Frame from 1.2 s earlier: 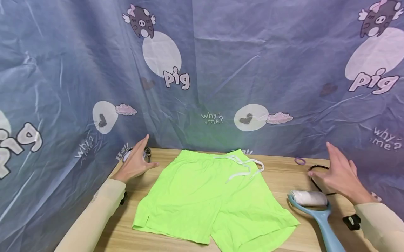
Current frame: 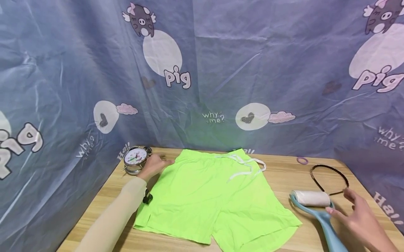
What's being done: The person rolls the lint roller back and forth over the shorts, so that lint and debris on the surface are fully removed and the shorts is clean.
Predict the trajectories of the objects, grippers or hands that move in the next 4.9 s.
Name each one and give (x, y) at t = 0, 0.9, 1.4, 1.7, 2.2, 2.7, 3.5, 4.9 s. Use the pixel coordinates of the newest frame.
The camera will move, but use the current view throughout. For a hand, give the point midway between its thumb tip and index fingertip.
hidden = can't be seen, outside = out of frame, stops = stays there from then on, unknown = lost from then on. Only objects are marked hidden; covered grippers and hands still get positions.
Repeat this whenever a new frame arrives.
blue-handled lint roller: (321, 215) (322, 215) (325, 213) (326, 211) (326, 188) (302, 142) (223, 121) (189, 158)
right hand: (344, 197) (334, 232) unknown

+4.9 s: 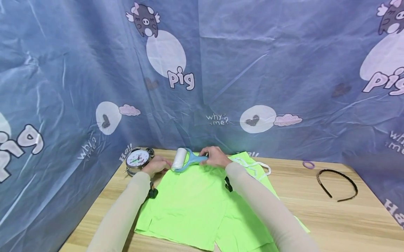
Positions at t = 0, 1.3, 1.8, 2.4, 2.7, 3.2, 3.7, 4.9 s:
blue-handled lint roller: (192, 160) (195, 160) (199, 159) (202, 159) (203, 159) (205, 159) (209, 157) (217, 159)
right hand: (203, 162) (207, 163) (210, 162) (214, 163) (215, 162) (217, 162) (222, 162) (229, 163)

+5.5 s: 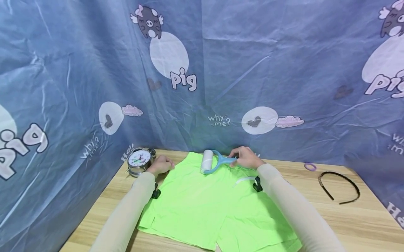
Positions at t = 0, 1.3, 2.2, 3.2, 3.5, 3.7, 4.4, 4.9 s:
blue-handled lint roller: (221, 160) (229, 161) (234, 161) (241, 161) (243, 162) (244, 162) (249, 162) (253, 163)
right hand: (233, 165) (242, 165) (247, 165) (254, 166) (257, 166) (258, 166) (262, 166) (267, 167)

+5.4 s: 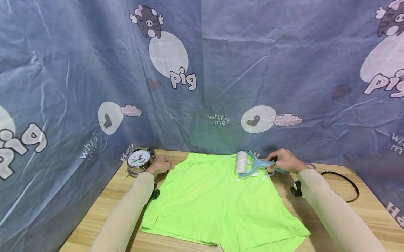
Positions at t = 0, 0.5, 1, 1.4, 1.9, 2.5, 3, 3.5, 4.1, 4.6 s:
blue-handled lint roller: (257, 163) (263, 165) (269, 167) (277, 168) (282, 169) (295, 172) (304, 174) (310, 177) (305, 170) (272, 154)
left hand: (174, 169) (174, 169) (175, 169) (176, 169) (175, 168) (175, 169) (175, 168) (176, 168) (172, 175) (167, 185)
right hand: (271, 168) (278, 170) (283, 172) (292, 174) (298, 175) (312, 178) (322, 181) (327, 184) (321, 177) (287, 162)

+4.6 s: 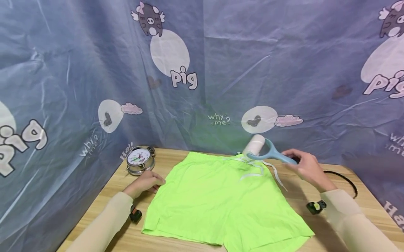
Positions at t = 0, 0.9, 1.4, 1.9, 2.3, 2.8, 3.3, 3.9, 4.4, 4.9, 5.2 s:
blue-handled lint roller: (272, 153) (187, 171) (185, 176) (185, 178) (187, 177) (191, 178) (198, 179) (209, 181) (215, 181) (220, 181) (223, 182)
left hand: (167, 184) (160, 195) stops
right hand: (287, 161) (200, 176) (195, 181) (195, 183) (198, 182) (203, 183) (210, 183) (221, 186) (227, 187) (232, 187) (235, 188)

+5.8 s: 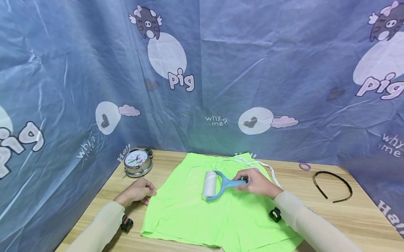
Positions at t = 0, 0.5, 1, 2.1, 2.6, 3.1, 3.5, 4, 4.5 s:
blue-handled lint roller: (226, 183) (231, 184) (239, 185) (253, 187) (265, 189) (278, 192) (282, 193) (293, 196) (311, 203)
right hand: (239, 189) (244, 189) (253, 191) (267, 192) (280, 194) (292, 197) (299, 198) (309, 202) (329, 209)

